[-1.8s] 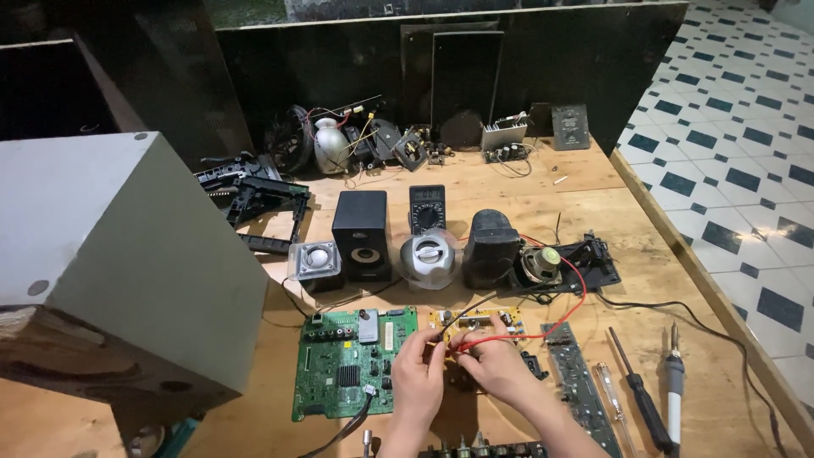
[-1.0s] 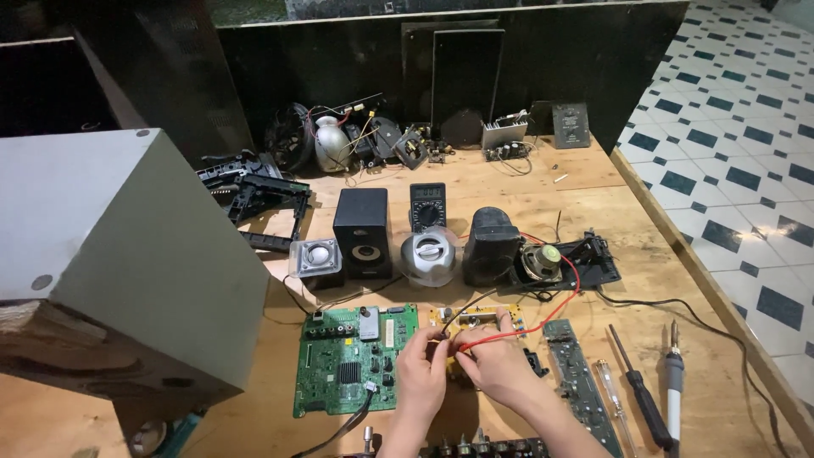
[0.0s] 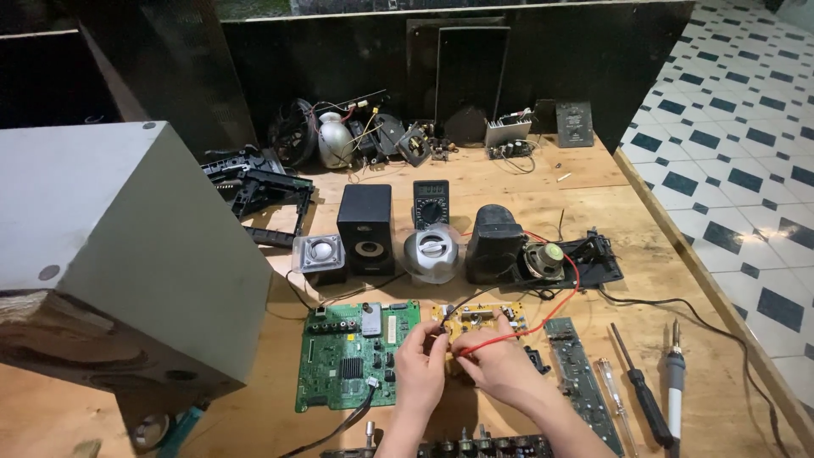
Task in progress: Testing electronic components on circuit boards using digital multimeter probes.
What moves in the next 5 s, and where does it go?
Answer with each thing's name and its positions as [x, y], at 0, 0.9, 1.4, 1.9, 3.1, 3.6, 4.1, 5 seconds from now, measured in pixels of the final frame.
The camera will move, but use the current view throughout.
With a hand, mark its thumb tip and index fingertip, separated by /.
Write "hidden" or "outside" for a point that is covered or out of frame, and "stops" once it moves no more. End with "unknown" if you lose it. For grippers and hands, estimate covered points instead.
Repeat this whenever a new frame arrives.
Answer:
right hand: [460, 357]/[457, 358] [455, 358]/[451, 359] [463, 354]/[461, 356] [465, 355]/[461, 357] [471, 352]/[471, 356] stops

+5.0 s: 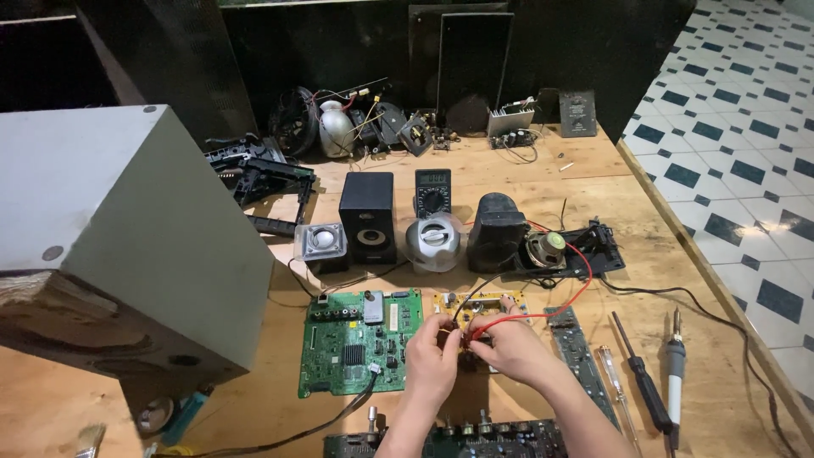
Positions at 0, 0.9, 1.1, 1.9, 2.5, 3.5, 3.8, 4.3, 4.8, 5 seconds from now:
red multimeter probe: [477, 332] [477, 333] [478, 337] [481, 338] [478, 335] [496, 345] stops
black multimeter probe: [450, 326] [453, 324] [452, 325] [454, 328] [453, 327] [471, 340] [471, 340] [470, 341] [463, 337] [463, 338]
left hand: [456, 330]/[453, 323] [457, 331]/[456, 317] [457, 332]/[455, 316] [457, 336]/[458, 330] [456, 332]/[455, 324] [471, 351]/[470, 348] stops
right hand: [472, 341]/[473, 346] [469, 345]/[473, 349] [469, 351]/[473, 357] [474, 354]/[472, 354] [472, 349]/[472, 351] [490, 363]/[494, 366] [494, 362]/[493, 367] [489, 364]/[492, 367] [490, 354]/[482, 354] [491, 355]/[483, 355]

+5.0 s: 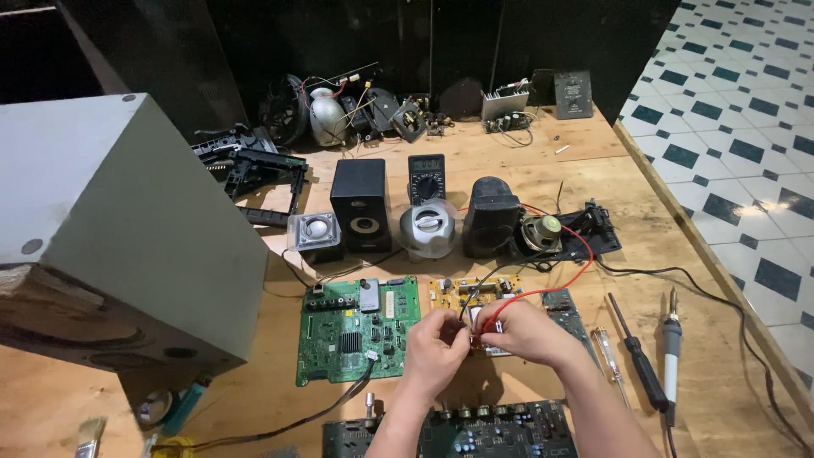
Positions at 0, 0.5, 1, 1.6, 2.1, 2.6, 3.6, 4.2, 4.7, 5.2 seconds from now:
red multimeter probe: [487, 327] [483, 328] [508, 328] [512, 353] [511, 353] [510, 353] [507, 348] [519, 343] [514, 345] [511, 342]
right hand: [487, 339]/[478, 339] [481, 342]/[475, 343] [493, 338]/[493, 337] [497, 351]/[497, 355] [497, 353]/[496, 356] [496, 352]/[495, 355] [495, 349]/[492, 345] [508, 343]/[504, 340] stops

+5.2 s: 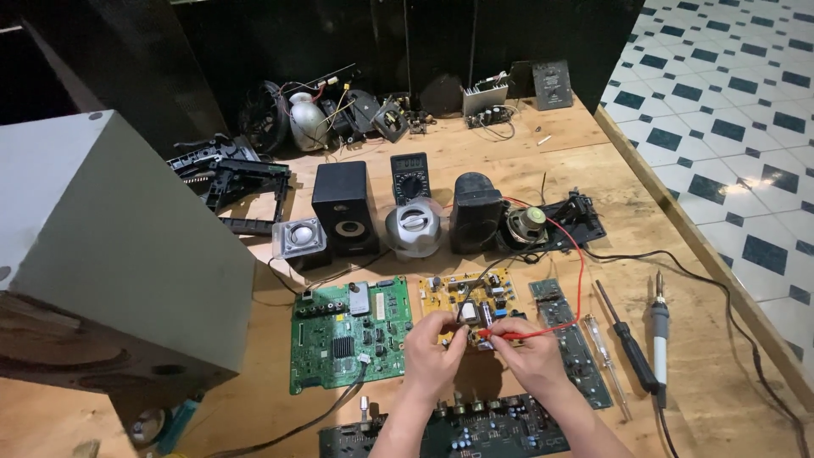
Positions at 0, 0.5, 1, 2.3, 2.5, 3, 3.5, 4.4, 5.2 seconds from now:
red multimeter probe: [501, 335] [500, 335] [500, 336] [505, 333] [509, 332] [506, 338] [511, 335] [524, 329] [532, 324]
black multimeter probe: [454, 324] [455, 326] [455, 325] [459, 325] [463, 326] [465, 327] [465, 327] [472, 327] [483, 333]
left hand: [464, 327]/[460, 326] [466, 328]/[462, 326] [466, 327]/[461, 327] [470, 327]/[467, 324] [473, 329]/[468, 326] [476, 330]/[470, 329] [475, 331]/[470, 328] [481, 332]/[477, 332] [491, 340]/[491, 335]
right hand: [492, 336]/[489, 334] [491, 338]/[486, 334] [490, 337]/[484, 335] [495, 333]/[493, 329] [499, 334]/[496, 328] [495, 339]/[491, 338] [501, 337]/[497, 333] [514, 327]/[510, 326] [524, 327]/[520, 329]

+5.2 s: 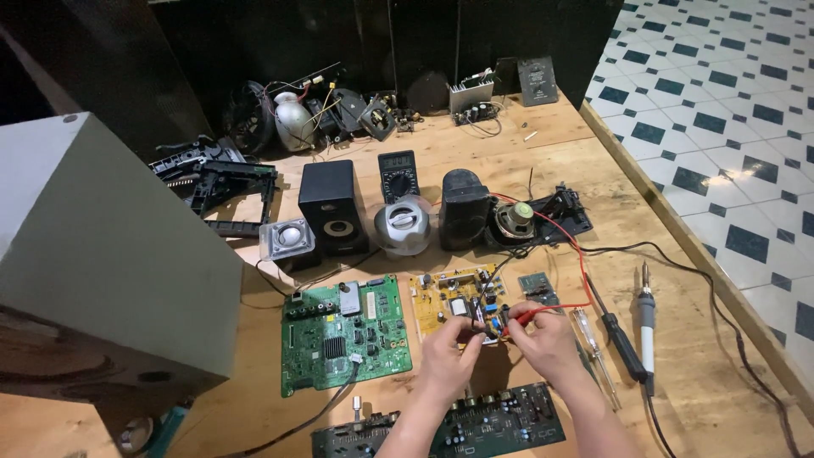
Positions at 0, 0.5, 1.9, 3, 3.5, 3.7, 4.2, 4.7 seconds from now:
black multimeter probe: [474, 328] [474, 327] [474, 323] [476, 326] [471, 314] [480, 311] [477, 314] [474, 315]
left hand: [482, 335]/[483, 330] [483, 333]/[482, 327] [479, 332]/[478, 326] [480, 330]/[478, 319] [478, 324]/[478, 315] stops
right hand: [515, 322]/[511, 324] [514, 319]/[511, 323] [512, 316]/[511, 316] [505, 316]/[502, 314] [515, 311]/[514, 307] stops

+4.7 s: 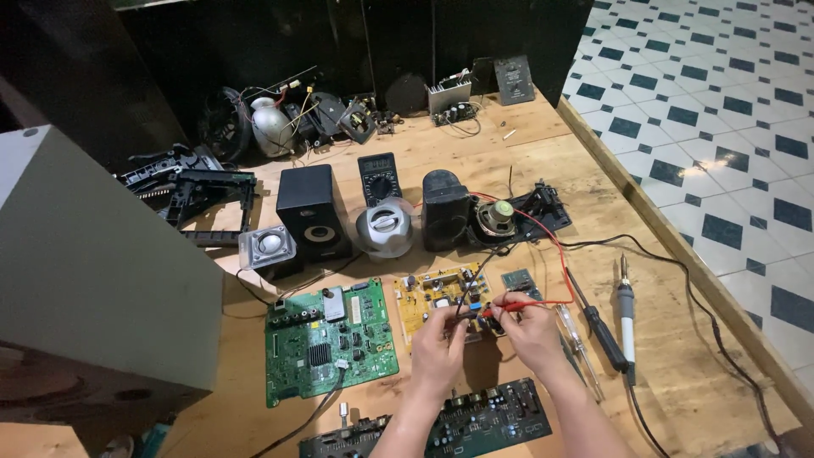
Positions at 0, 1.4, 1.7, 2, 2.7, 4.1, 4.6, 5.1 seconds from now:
red multimeter probe: [506, 307] [507, 313] [518, 309] [529, 306] [522, 306] stops
black multimeter probe: [458, 316] [481, 334] [482, 332] [472, 326] [462, 319] [471, 281] [474, 271] [477, 272]
left hand: [465, 322]/[465, 311] [488, 335]/[487, 327] [487, 337]/[486, 325] [483, 331]/[481, 321] [472, 324]/[470, 315] [475, 286]/[475, 281] [480, 276]/[479, 269] [483, 274]/[484, 269]
right hand: [498, 309]/[495, 307] [498, 319]/[493, 314] [504, 314]/[500, 310] [519, 304]/[515, 306] [510, 304]/[507, 301] [501, 305]/[496, 303] stops

